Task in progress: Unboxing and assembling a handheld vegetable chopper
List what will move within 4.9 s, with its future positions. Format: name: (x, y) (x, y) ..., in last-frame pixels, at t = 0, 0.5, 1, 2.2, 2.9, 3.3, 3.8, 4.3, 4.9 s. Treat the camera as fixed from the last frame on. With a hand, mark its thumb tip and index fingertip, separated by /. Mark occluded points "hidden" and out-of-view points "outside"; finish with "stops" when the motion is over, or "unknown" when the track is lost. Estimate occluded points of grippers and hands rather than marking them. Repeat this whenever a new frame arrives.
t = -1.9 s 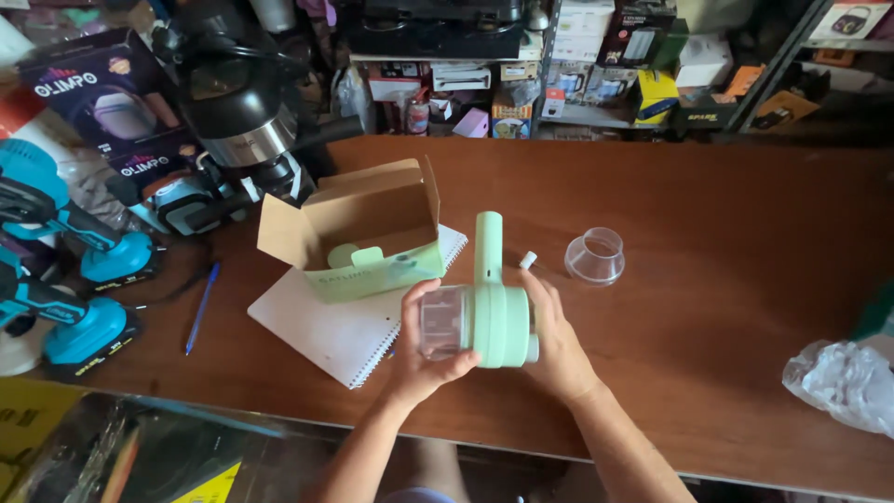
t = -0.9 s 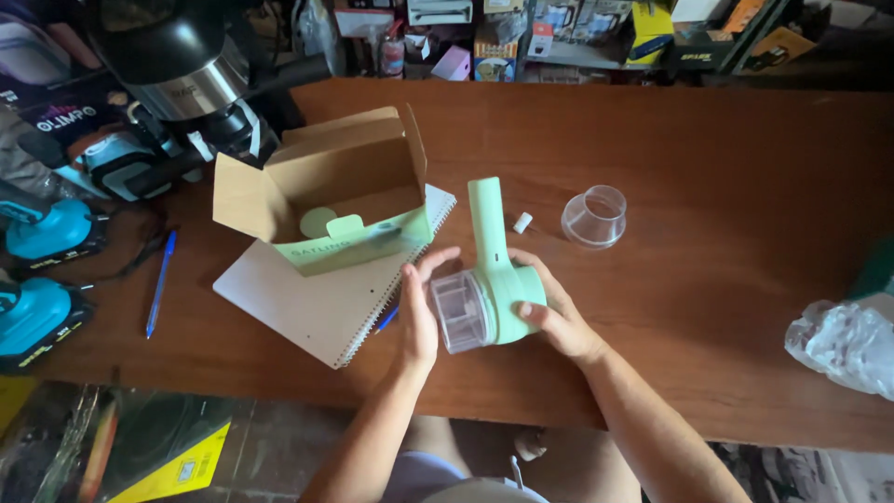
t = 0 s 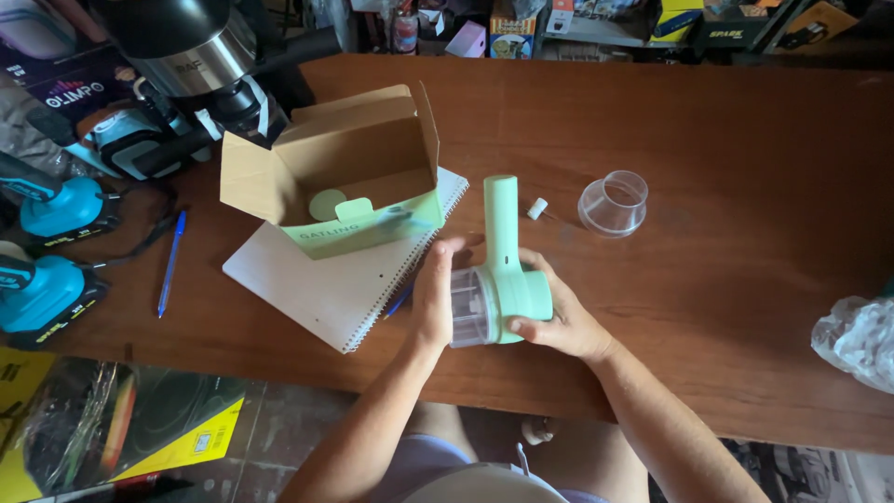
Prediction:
mint green chopper body with handle: (514, 291) (517, 285) (512, 296) (542, 276) (527, 285) (527, 285) (526, 282) (541, 280) (526, 290)
clear ribbed chopper cup: (469, 307) (474, 300) (464, 316) (487, 286) (476, 291) (475, 290) (476, 286) (482, 291) (473, 303)
left hand: (437, 244)/(479, 234) (447, 239)/(466, 221) (413, 241)/(463, 216) (510, 324)/(477, 233) (489, 288)/(476, 248) (493, 298)/(478, 250) (495, 286)/(480, 245) (249, 268)/(228, 158) (390, 256)/(396, 162)
right hand: (512, 322)/(505, 248) (515, 316)/(511, 244) (517, 333)/(503, 255) (529, 328)/(527, 235) (535, 308)/(522, 244) (534, 301)/(522, 245) (534, 294)/(522, 241) (558, 299)/(529, 250) (535, 317)/(516, 259)

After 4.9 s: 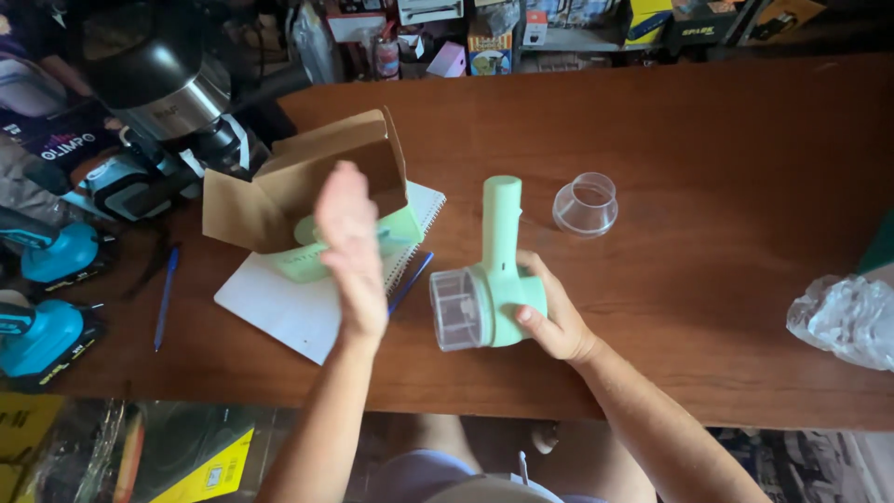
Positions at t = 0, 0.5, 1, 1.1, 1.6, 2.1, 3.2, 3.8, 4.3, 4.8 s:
mint green chopper body with handle: (507, 292) (519, 281) (499, 253) (489, 251) (487, 256) (482, 238) (505, 207) stops
clear ribbed chopper cup: (457, 309) (469, 293) (458, 220) (457, 212) (482, 208) (494, 194) (551, 192) stops
white cylindrical food pusher: hidden hidden (509, 310) (489, 323) stops
left hand: (360, 268)/(363, 180) (434, 279)/(430, 196) (500, 272)/(459, 216) (483, 255)/(454, 212) (485, 254)/(461, 203) (453, 224)/(448, 204) (508, 203)/(488, 161) (519, 215)/(494, 163) (512, 207)/(491, 162) (512, 210)/(488, 164)
right hand: (517, 317)/(496, 263) (537, 293)/(506, 246) (524, 277)/(522, 235) (527, 256)/(517, 224) (526, 267)/(530, 224) (527, 266)/(530, 222) (564, 195)/(558, 146) (565, 188)/(557, 152) (557, 195)/(554, 155) (566, 187)/(558, 152)

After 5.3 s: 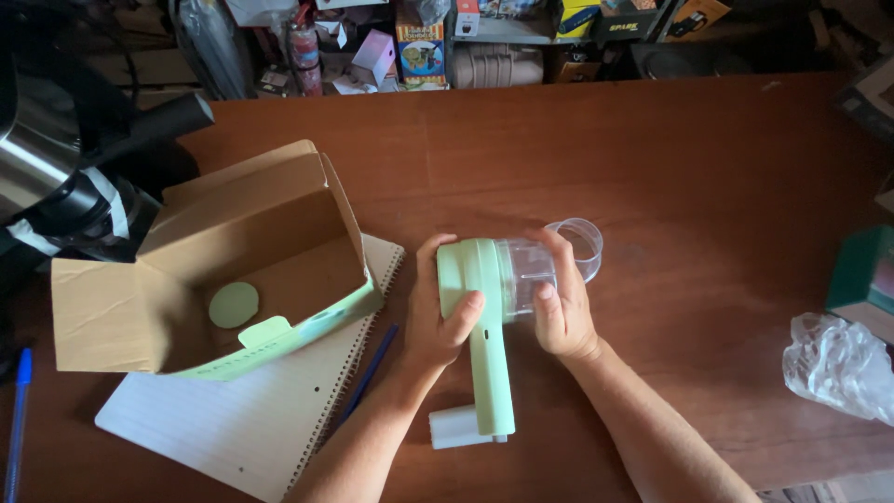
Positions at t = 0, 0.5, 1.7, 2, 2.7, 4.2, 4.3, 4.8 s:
left hand: (482, 296)/(454, 237) (483, 293)/(456, 238) (491, 311)/(454, 238) (491, 310)/(454, 238) (491, 307)/(451, 237) (504, 334)/(455, 245) (506, 335)/(458, 245) (479, 294)/(448, 231)
right hand: (546, 288)/(533, 227) (546, 280)/(532, 225) (537, 289)/(529, 232) (535, 284)/(528, 232) (529, 288)/(527, 233) (545, 263)/(519, 233) (546, 259)/(519, 232) (576, 258)/(529, 221)

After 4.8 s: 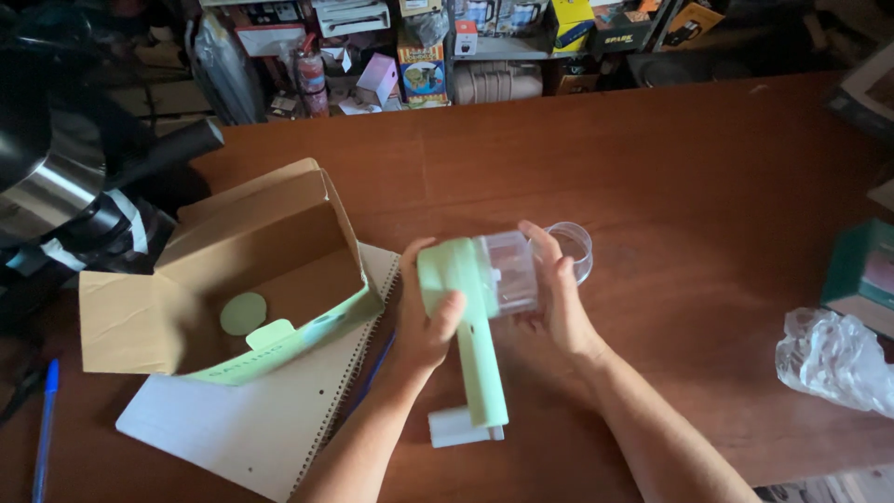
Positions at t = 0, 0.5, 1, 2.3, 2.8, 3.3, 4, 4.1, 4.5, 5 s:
mint green chopper body with handle: (458, 291) (438, 257) (472, 229) (506, 248) (509, 243) (511, 243) (495, 231) (496, 231) (489, 236) (517, 283)
clear ribbed chopper cup: (510, 272) (465, 218) (447, 246) (481, 236) (480, 236) (481, 236) (449, 252) (448, 253) (440, 258) (464, 283)
round metal blade disc: hidden hidden (451, 240) (484, 231) (484, 231) (485, 231) hidden hidden hidden hidden
left hand: (471, 298)/(442, 240) (443, 270)/(395, 230) (405, 280)/(415, 224) (467, 277)/(436, 215) (476, 278)/(436, 218) (477, 276)/(438, 218) (485, 288)/(418, 221) (486, 290)/(421, 223) (483, 284)/(420, 224) (485, 316)/(445, 233)
right hand: (562, 261)/(520, 228) (485, 302)/(473, 313) (487, 301)/(501, 264) (493, 289)/(508, 262) (492, 288)/(501, 266) (494, 289)/(504, 267) (497, 284)/(513, 261) (497, 283)/(512, 259) (491, 286)/(514, 259) (533, 280)/(529, 212)

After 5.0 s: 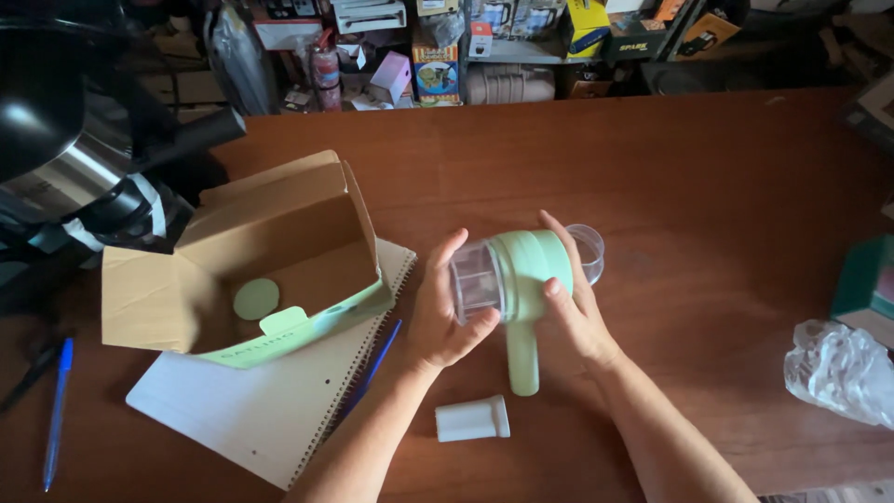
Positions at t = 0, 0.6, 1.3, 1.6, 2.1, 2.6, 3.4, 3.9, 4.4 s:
mint green chopper body with handle: (529, 282) (524, 287) (555, 272) (557, 261) (567, 244) (555, 231) (574, 245) (552, 228) (556, 242)
clear ribbed chopper cup: (476, 281) (468, 281) (462, 263) (469, 285) (451, 283) (451, 283) (451, 283) (451, 283) (470, 297)
left hand: (496, 315)/(459, 230) (490, 306)/(461, 242) (487, 289)/(446, 233) (500, 300)/(482, 243) (529, 320)/(512, 262) (505, 308)/(489, 257) (522, 326)/(507, 276) (504, 307)/(493, 271) (489, 340)/(484, 244)
right hand: (546, 280)/(544, 213) (553, 265)/(537, 220) (623, 231)/(562, 216) (631, 234)/(561, 220) (614, 237)/(613, 212) (536, 260)/(508, 277) (553, 277)/(505, 259) (586, 254)/(526, 242) (620, 222)/(560, 220)

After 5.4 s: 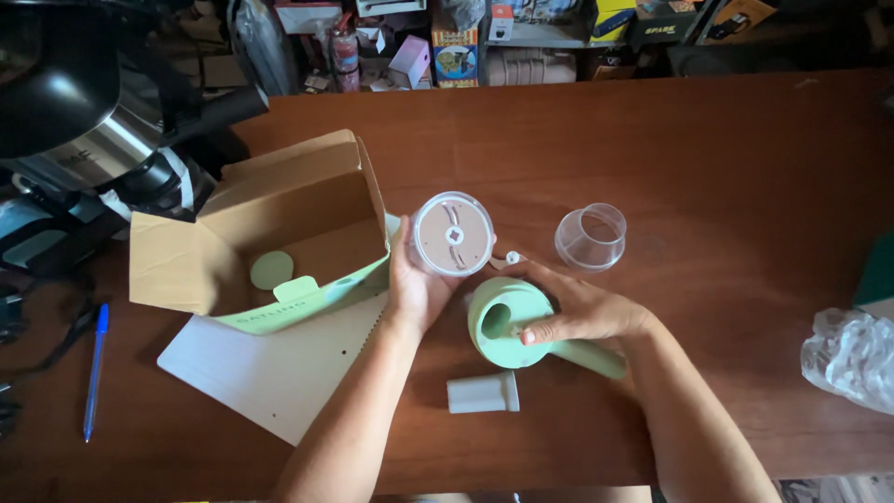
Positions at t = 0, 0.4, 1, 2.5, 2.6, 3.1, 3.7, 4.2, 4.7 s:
clear ribbed chopper cup: (453, 235) (461, 245) (471, 264) (567, 247) (564, 247) (465, 231) (466, 243) (445, 241) (445, 241)
round metal blade disc: (454, 235) (463, 245) (489, 272) hidden hidden (582, 240) (506, 321) (494, 321) (486, 305)
left hand: (406, 213)/(446, 204) (409, 222)/(453, 198) (439, 266)/(466, 209) (606, 286)/(582, 222) (601, 280)/(568, 214) (499, 244)/(471, 187) (487, 245)/(472, 213) (493, 384)/(471, 269) (502, 352)/(478, 265)
right hand: (517, 342)/(492, 267) (514, 316)/(503, 268) (503, 323)/(510, 257) (615, 225)/(563, 216) (590, 237)/(564, 221) (605, 232)/(610, 230) (521, 340)/(517, 336) (515, 363)/(498, 337) (494, 350)/(485, 277)

